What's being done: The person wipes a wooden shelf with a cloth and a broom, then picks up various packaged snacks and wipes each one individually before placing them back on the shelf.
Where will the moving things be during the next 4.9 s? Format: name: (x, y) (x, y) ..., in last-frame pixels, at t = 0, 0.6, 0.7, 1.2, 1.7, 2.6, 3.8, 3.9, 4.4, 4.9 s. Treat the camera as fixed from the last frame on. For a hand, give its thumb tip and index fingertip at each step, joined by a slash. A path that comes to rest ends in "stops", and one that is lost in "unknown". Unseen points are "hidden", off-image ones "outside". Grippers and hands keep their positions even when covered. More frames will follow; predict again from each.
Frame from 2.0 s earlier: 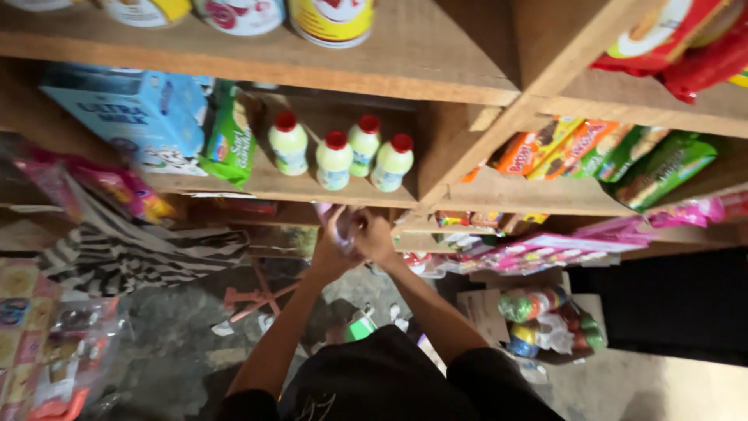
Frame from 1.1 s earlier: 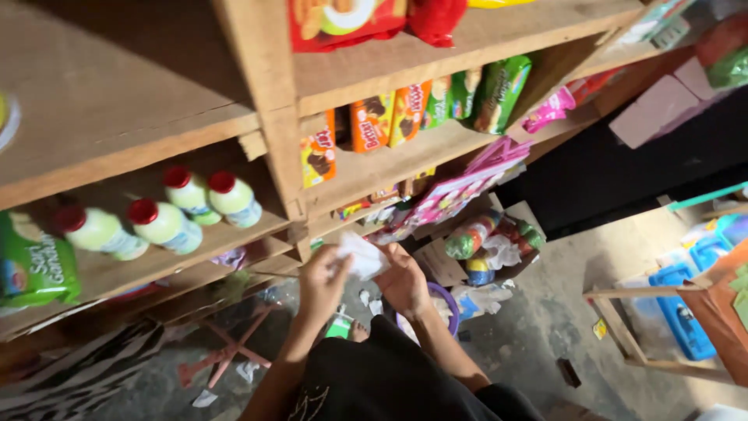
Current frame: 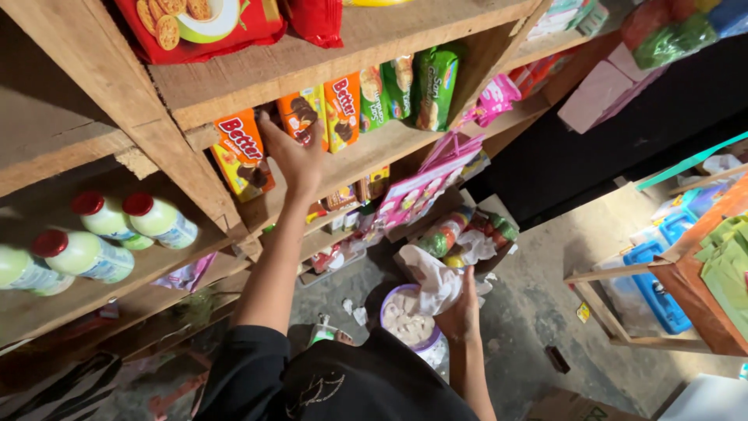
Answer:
white wiping cloth: (432, 281) (406, 259) (403, 256) (344, 269) (371, 239) (372, 254) (332, 280) (326, 273) (306, 284) (372, 272)
orange Better biscuit pack: (303, 115) (310, 118) (307, 125) (338, 227) (341, 257) (353, 269) (320, 312) (301, 315) outside outside
left hand: (319, 119)/(261, 107) (328, 135)/(292, 123) (326, 148)/(291, 135) (314, 236)/(328, 209) (338, 262)/(332, 231) (373, 293)/(355, 242) (325, 335)/(325, 272) (302, 343)/(297, 276) outside unknown
right hand: (469, 267)/(435, 259) (420, 255)/(410, 234) (415, 257)/(414, 231) (340, 315)/(335, 271) (354, 274)/(365, 234) (377, 284)/(372, 255) (345, 285)/(342, 273) (334, 269)/(332, 262) (313, 267)/(309, 261) (388, 259)/(383, 253)

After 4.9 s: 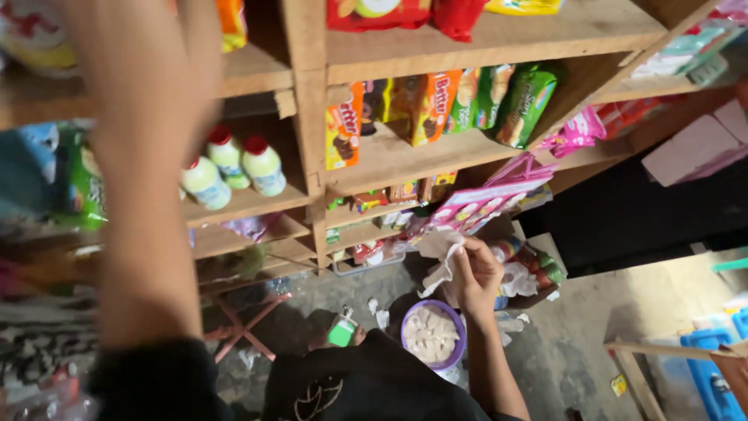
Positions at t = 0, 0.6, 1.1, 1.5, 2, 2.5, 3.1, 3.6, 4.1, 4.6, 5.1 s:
white wiping cloth: (438, 257) (489, 263) (477, 258) (449, 179) (392, 257) (424, 242) (490, 249) (445, 261) (481, 249) (414, 261) (398, 312)
orange Better biscuit pack: (225, 39) (246, 21) stops
orange Better biscuit pack: (342, 126) (357, 106) (391, 102) (421, 233) (396, 200) (432, 231) (425, 265) (409, 277) (401, 279) (385, 246) (351, 241)
right hand: (457, 249)/(454, 242) (508, 244)/(492, 228) (502, 243)/(485, 219) (453, 216)/(467, 180) (406, 292)/(396, 270) (450, 265)/(445, 239) (479, 256)/(463, 226) (444, 264)/(447, 248) (504, 221)/(492, 213) (427, 270)/(411, 259) (406, 292)/(393, 288)

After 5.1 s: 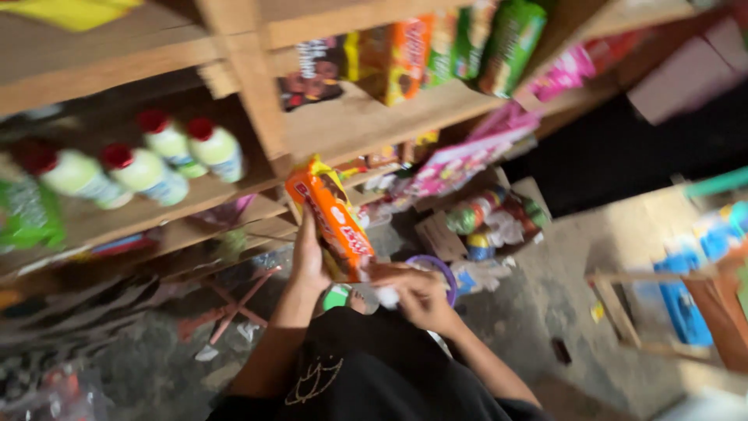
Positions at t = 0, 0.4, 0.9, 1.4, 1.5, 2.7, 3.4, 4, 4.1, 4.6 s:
white wiping cloth: (387, 295) (338, 287) (331, 260) (427, 246) (437, 244) (412, 204) (409, 246) (440, 237) (441, 234) (458, 189)
orange Better biscuit pack: (332, 220) (297, 247) outside outside outside hidden hidden hidden hidden hidden
orange Better biscuit pack: (408, 60) (408, 60) (408, 60) (408, 60) (408, 60) (396, 163) (390, 205) (400, 251) (400, 246) (408, 250)
left hand: (304, 208)/(336, 199) (324, 253)/(289, 230) outside outside outside (366, 166)/(409, 163) (390, 213)/(387, 178) (418, 268)/(423, 220) (418, 266)/(422, 221) (407, 263)/(410, 212)
right hand: (394, 273)/(379, 270) (343, 251)/(337, 254) (342, 250)/(327, 243) (443, 236)/(428, 228) (450, 235)/(434, 226) (397, 249)/(397, 205) (419, 256)/(409, 238) (434, 251)/(433, 210) (432, 240)/(432, 216) (473, 191)/(455, 192)

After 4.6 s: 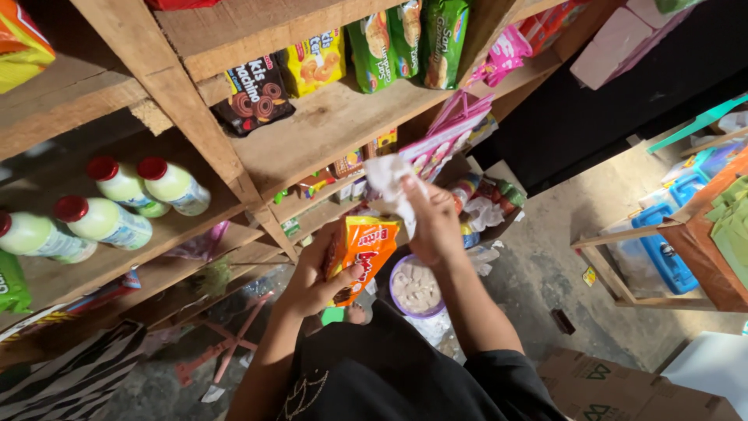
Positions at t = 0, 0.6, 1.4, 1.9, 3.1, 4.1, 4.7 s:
white wiping cloth: (392, 187) (398, 171) (360, 277) (355, 245) (443, 233) (365, 194) (383, 197)
orange Better biscuit pack: (361, 255) (342, 254) (322, 236) outside hidden hidden hidden
green Sari Gandum biscuit pack: (372, 53) (372, 53) (372, 53) (372, 53) (371, 62) (370, 158) (354, 231)
left hand: (361, 268)/(354, 218) (328, 246)/(356, 231) (346, 230)/(328, 212) outside (391, 81)/(348, 46) (370, 209)/(370, 174) (376, 265)/(359, 205)
right hand: (406, 185)/(390, 190) (395, 190)/(382, 178) (372, 237)/(349, 234) (371, 222)/(349, 220) (469, 222)/(447, 206) (369, 224)/(361, 191) (380, 217)/(374, 199)

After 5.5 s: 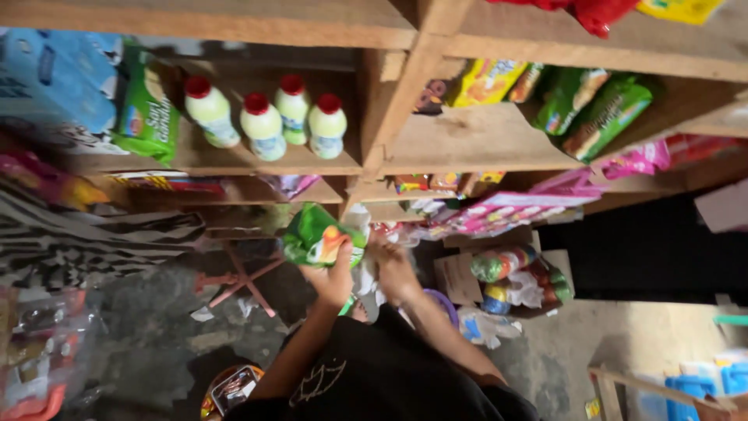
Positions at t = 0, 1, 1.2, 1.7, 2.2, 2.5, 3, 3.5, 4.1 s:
white wiping cloth: (365, 260) (478, 272) (497, 276) (531, 287) (557, 323) (570, 314) (591, 241) (417, 204) (343, 243)
green Sari Gandum biscuit pack: (607, 117) (607, 117) (607, 117) (607, 117) (631, 108) (609, 127) (491, 206) (397, 225) (297, 237)
left hand: (347, 243)/(325, 229) (321, 169)/(309, 167) (386, 220)/(379, 209) (640, 157)/(659, 112) (669, 139)/(674, 80) (657, 159)/(647, 102) (533, 219)/(559, 181) (411, 231)/(407, 191) (317, 237)/(259, 220)
right hand: (371, 249)/(360, 245) (499, 281)/(486, 266) (520, 283)/(505, 263) (555, 296)/(541, 275) (579, 339)/(568, 315) (598, 329)/(582, 301) (582, 251)/(584, 218) (436, 209)/(433, 199) (350, 233)/(337, 231)

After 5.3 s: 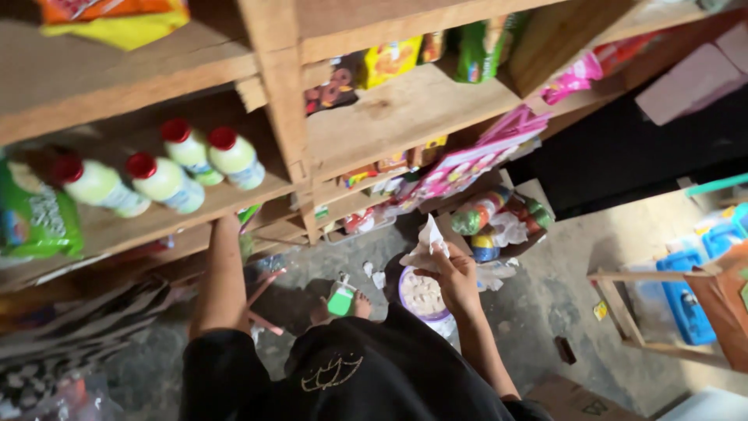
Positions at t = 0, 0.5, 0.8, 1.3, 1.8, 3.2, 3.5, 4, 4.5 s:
white wiping cloth: (425, 248) (463, 237) (491, 241) (542, 254) (466, 202) (393, 279) (364, 283) (414, 259) (437, 225)
green Sari Gandum biscuit pack: (480, 49) (480, 49) (480, 49) (495, 81) (415, 215) (375, 232) (296, 251) (268, 204) hidden
left hand: (220, 188)/(202, 195) (377, 219)/(371, 203) (497, 73)/(466, 32) (528, 107)/(517, 79) (442, 236)/(451, 186) (402, 243)/(381, 228) (312, 251)/(287, 237) (257, 191)/(238, 189) (336, 230)/(331, 223)
right hand: (437, 246)/(424, 247) (477, 239)/(465, 233) (504, 244)/(491, 235) (565, 265)/(546, 246) (467, 218)/(476, 188) (397, 245)/(378, 239) (377, 269)/(359, 271) (424, 254)/(410, 251) (448, 234)/(434, 232)

